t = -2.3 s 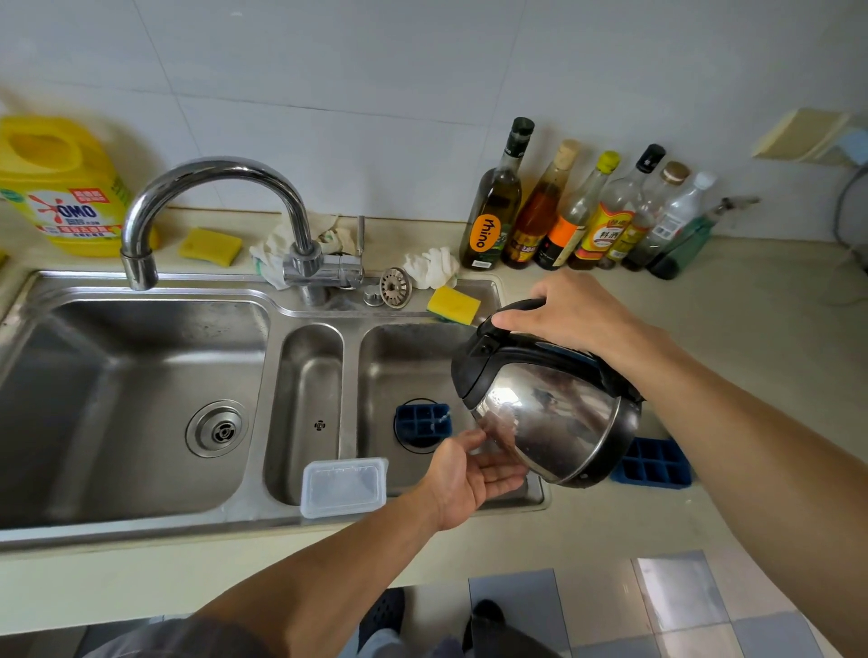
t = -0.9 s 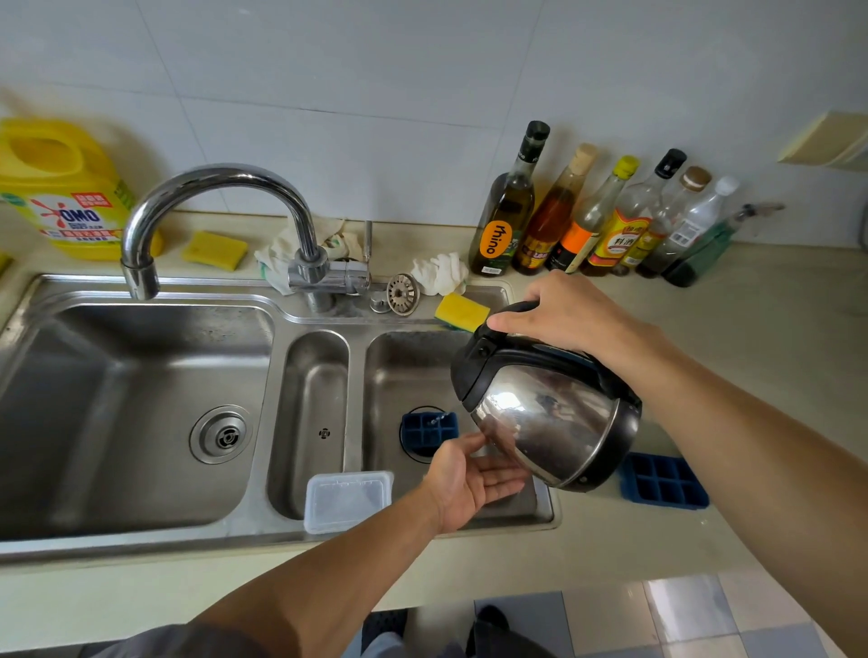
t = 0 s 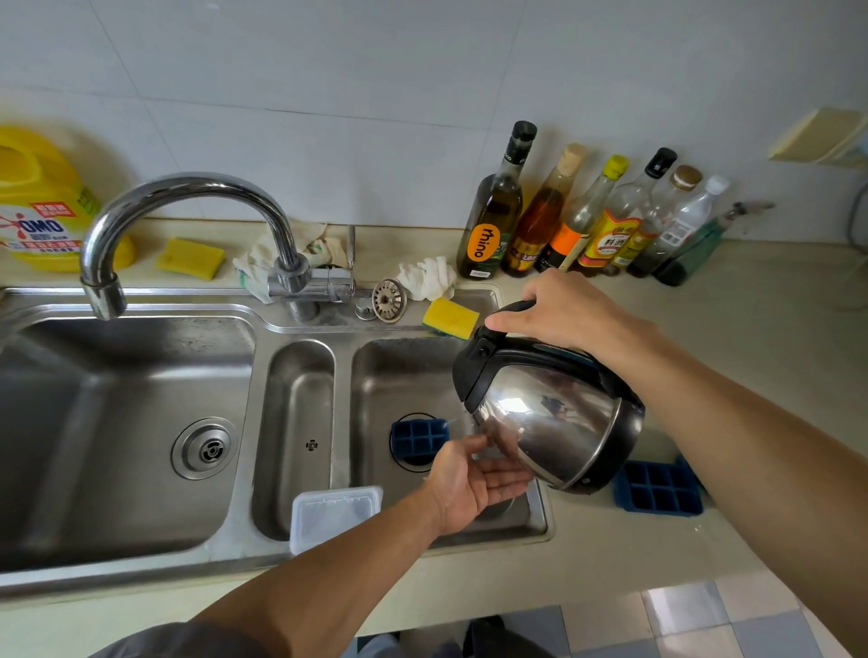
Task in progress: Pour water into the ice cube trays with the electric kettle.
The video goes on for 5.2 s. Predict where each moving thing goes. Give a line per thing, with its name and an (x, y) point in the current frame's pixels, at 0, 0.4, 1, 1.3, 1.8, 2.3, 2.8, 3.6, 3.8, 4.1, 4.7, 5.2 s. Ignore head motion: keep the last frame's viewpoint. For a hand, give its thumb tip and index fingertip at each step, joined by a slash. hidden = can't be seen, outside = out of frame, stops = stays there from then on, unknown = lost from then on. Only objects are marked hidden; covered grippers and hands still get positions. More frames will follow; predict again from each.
steel electric kettle with black handle: (547, 407) (533, 405) (513, 403) (509, 402) (509, 401) (528, 405) (540, 405) (545, 395) (568, 360) (608, 332) (622, 315) (622, 315)
left hand: (485, 440)/(504, 443) (471, 442)/(497, 445) (451, 444)/(482, 449) (447, 444)/(478, 448) (446, 445)/(478, 449) (466, 444)/(497, 449) (477, 442)/(504, 446) (473, 403)/(487, 404) (518, 337)/(541, 359) (622, 321)/(575, 313) (511, 359)/(511, 364) (310, 499)/(301, 501)
right hand: (483, 320)/(535, 326) (462, 322)/(516, 321) (432, 324)/(486, 325) (427, 323)/(482, 319) (422, 323)/(477, 315) (445, 321)/(502, 316) (462, 318)/(516, 317) (547, 316)/(580, 350) (624, 306)/(628, 328) (699, 312)/(701, 335) (646, 339)/(645, 349) (383, 505)/(402, 517)

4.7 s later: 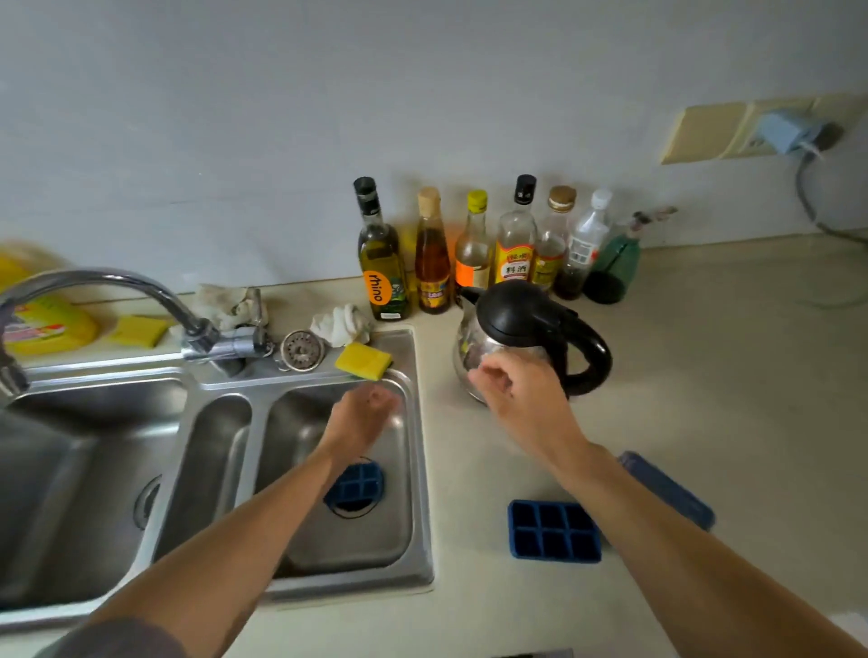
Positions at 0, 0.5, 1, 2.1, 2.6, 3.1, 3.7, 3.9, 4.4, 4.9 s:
blue ice cube tray: (355, 484) (355, 484) (355, 484) (355, 484) (358, 485) (356, 485) (346, 456) (342, 441) (328, 372) (282, 351)
clear plastic tray lid: hidden (204, 577) (201, 573) (344, 478) (348, 477) (348, 476) (335, 450) (327, 438) (297, 373) (255, 350)
left hand: (388, 399)/(391, 404) (191, 549)/(187, 552) (182, 562)/(184, 543) (324, 476)/(327, 472) (320, 474)/(323, 478) (323, 472)/(327, 474) (329, 404)/(331, 439) (334, 382)/(330, 414) (358, 279)/(318, 315) (331, 278)/(299, 283)
right hand: (473, 372)/(476, 382) (258, 554)/(275, 567) (243, 565)/(261, 563) (372, 489)/(375, 480) (382, 479)/(382, 483) (380, 476)/(376, 481) (364, 459)/(361, 467) (369, 413)/(366, 450) (387, 319)/(356, 378) (305, 359)/(314, 349)

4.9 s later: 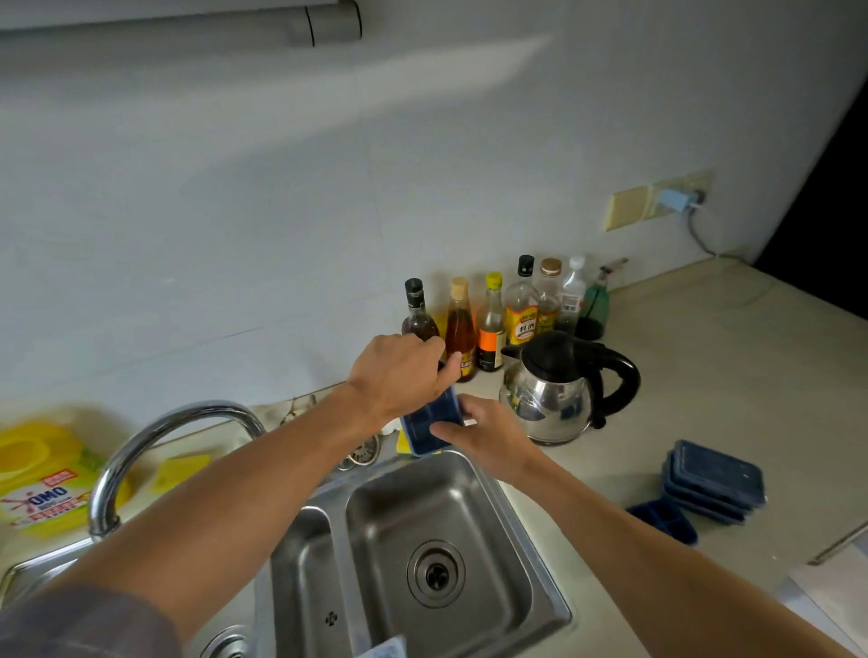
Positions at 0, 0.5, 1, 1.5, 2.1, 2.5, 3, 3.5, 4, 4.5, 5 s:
steel electric kettle with black handle: (557, 387) (557, 387) (557, 387) (557, 387) (556, 388) (549, 406) (553, 412) stops
blue ice cube tray: (433, 419) (502, 428) (697, 450) (713, 467) (718, 461) stops
clear plastic tray lid: (433, 417) (502, 425) (696, 448) (712, 463) (717, 457) stops
blue ice cube tray: (666, 520) (666, 520) (666, 520) (666, 520) (666, 520) (666, 520) (666, 520) (647, 530) (645, 529) (513, 519) (438, 564)
left hand: (455, 353)/(425, 364) (514, 359)/(487, 381) (669, 412)/(658, 427) (687, 437)/(675, 440) (567, 438)/(570, 446) (526, 470)/(540, 474) (590, 505)/(587, 517) (616, 528)/(608, 522) (613, 528)/(608, 519) (480, 522)/(484, 523) (408, 560)/(413, 566)
right hand: (436, 426)/(437, 417) (505, 432)/(504, 431) (718, 435)/(726, 441) (730, 425)/(740, 432) (609, 384)/(608, 373) (597, 424)/(601, 410) (641, 480)/(656, 485) (687, 531)/(699, 532) (713, 541)/(715, 534) (554, 512)/(555, 521) (467, 561)/(458, 554)

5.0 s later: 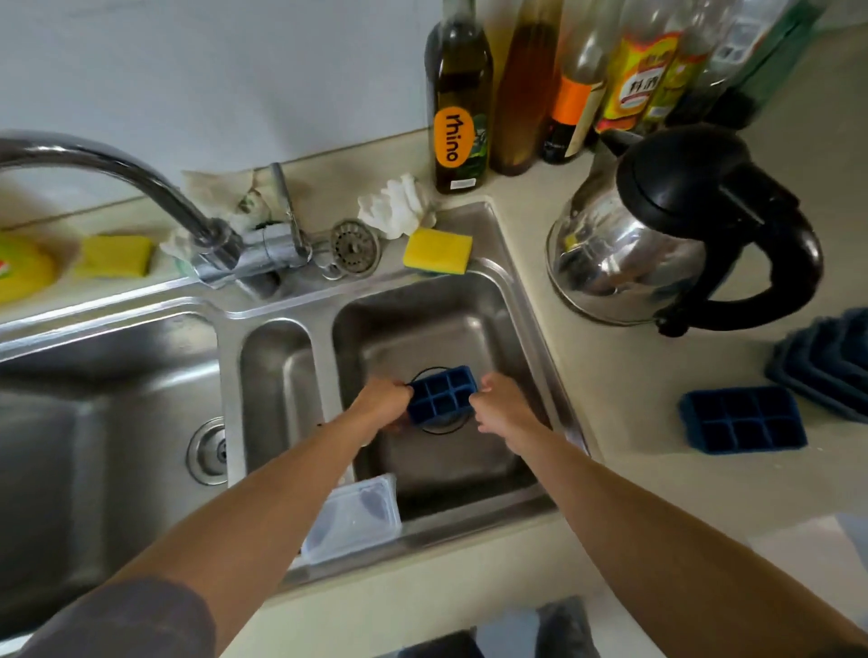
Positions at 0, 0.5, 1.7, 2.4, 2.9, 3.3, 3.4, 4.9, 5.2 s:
steel electric kettle with black handle: (667, 228) (667, 228) (663, 285) (591, 381) (557, 382) (536, 375) (533, 374) (527, 362) (528, 361)
left hand: (407, 392)/(414, 397) (407, 381)/(411, 388) (505, 330)/(519, 329) (472, 395)/(523, 404) (456, 416)/(503, 419) (452, 419)/(490, 413) (452, 417)/(490, 414) (453, 415)/(495, 408) (454, 416)/(496, 407)
right hand: (478, 403)/(468, 395) (484, 379)/(484, 362) (836, 231)/(788, 313) (552, 274)/(666, 340) (433, 293)/(550, 309) (389, 297)/(504, 305) (384, 297)/(498, 305) (350, 295)/(455, 288) (347, 298)/(450, 291)

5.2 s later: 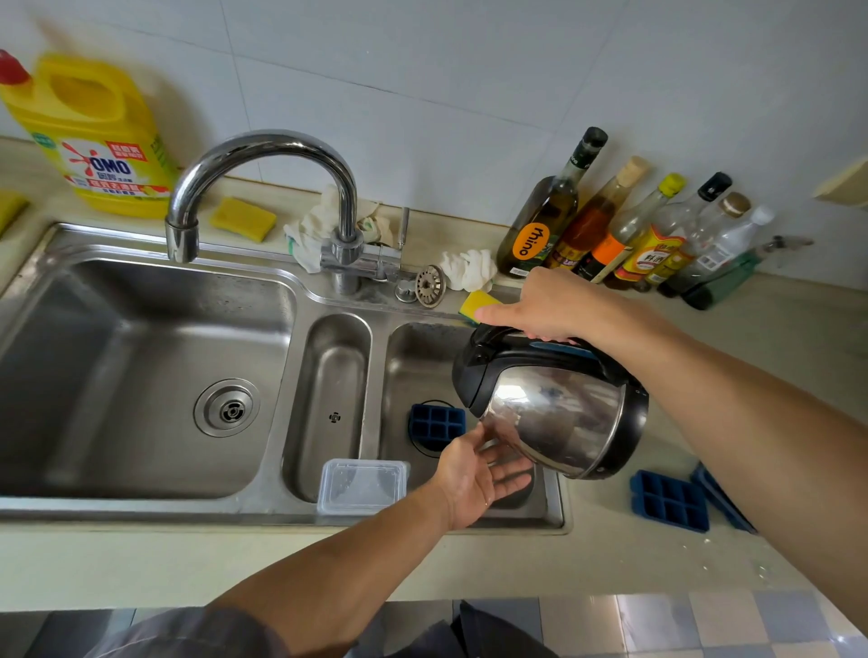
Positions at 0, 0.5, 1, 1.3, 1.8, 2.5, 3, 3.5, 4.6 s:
steel electric kettle with black handle: (549, 403) (547, 399) (540, 397) (538, 396) (534, 388) (529, 365) (535, 365) (544, 374) (548, 384)
left hand: (480, 428)/(510, 432) (482, 429)/(511, 431) (477, 427)/(508, 428) (477, 427)/(509, 428) (475, 423)/(508, 422) (475, 402)/(506, 403) (485, 404)/(516, 405) (493, 410)/(526, 414) (488, 416)/(522, 421)
right hand: (472, 313)/(534, 333) (464, 311)/(521, 323) (452, 311)/(514, 324) (447, 311)/(511, 325) (439, 308)/(502, 317) (426, 288)/(487, 295) (434, 290)/(484, 292) (445, 297)/(499, 303) (464, 297)/(523, 313)

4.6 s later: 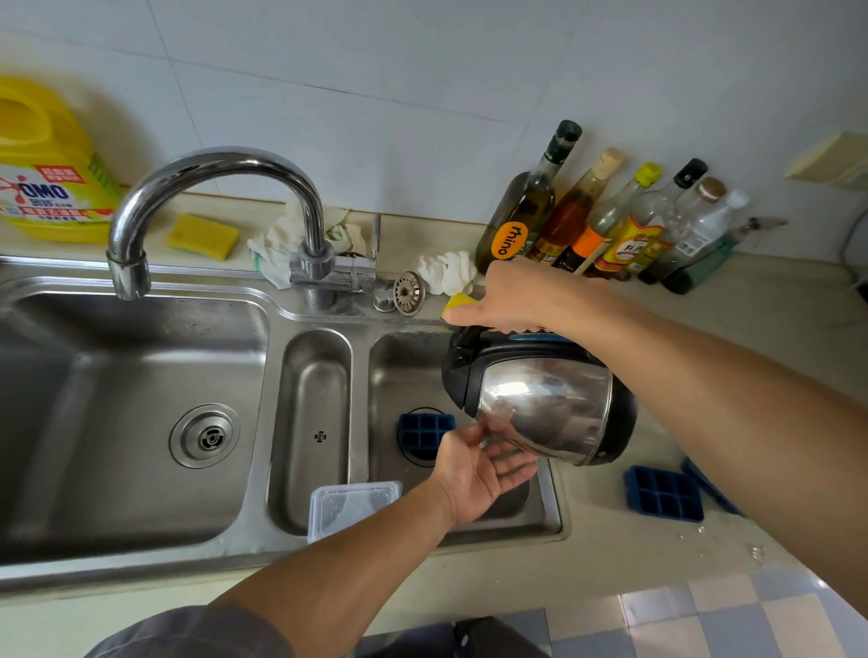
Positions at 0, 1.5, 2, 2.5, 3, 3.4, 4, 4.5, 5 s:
steel electric kettle with black handle: (537, 393) (567, 397) (652, 368) (660, 361) (649, 365) (470, 364) (390, 362) (379, 377) (220, 398)
chrome faucet lever: (376, 237) (376, 237) (376, 237) (376, 237) (376, 237) (376, 237) (370, 250) (382, 248) (347, 233)
left hand: (478, 427)/(513, 429) (487, 378)/(498, 386) (519, 415)/(522, 425) (562, 437)/(559, 445) (571, 405)/(572, 404) (380, 312)/(387, 318) (387, 235)/(373, 233) (399, 223)/(387, 202) (117, 160)/(130, 171)
right hand: (445, 312)/(507, 325) (604, 414)/(608, 428) (670, 382)/(662, 391) (681, 415)/(686, 416) (635, 379)/(636, 381) (494, 412)/(501, 410) (418, 424)/(416, 409) (410, 444)/(408, 431) (278, 440)/(269, 423)

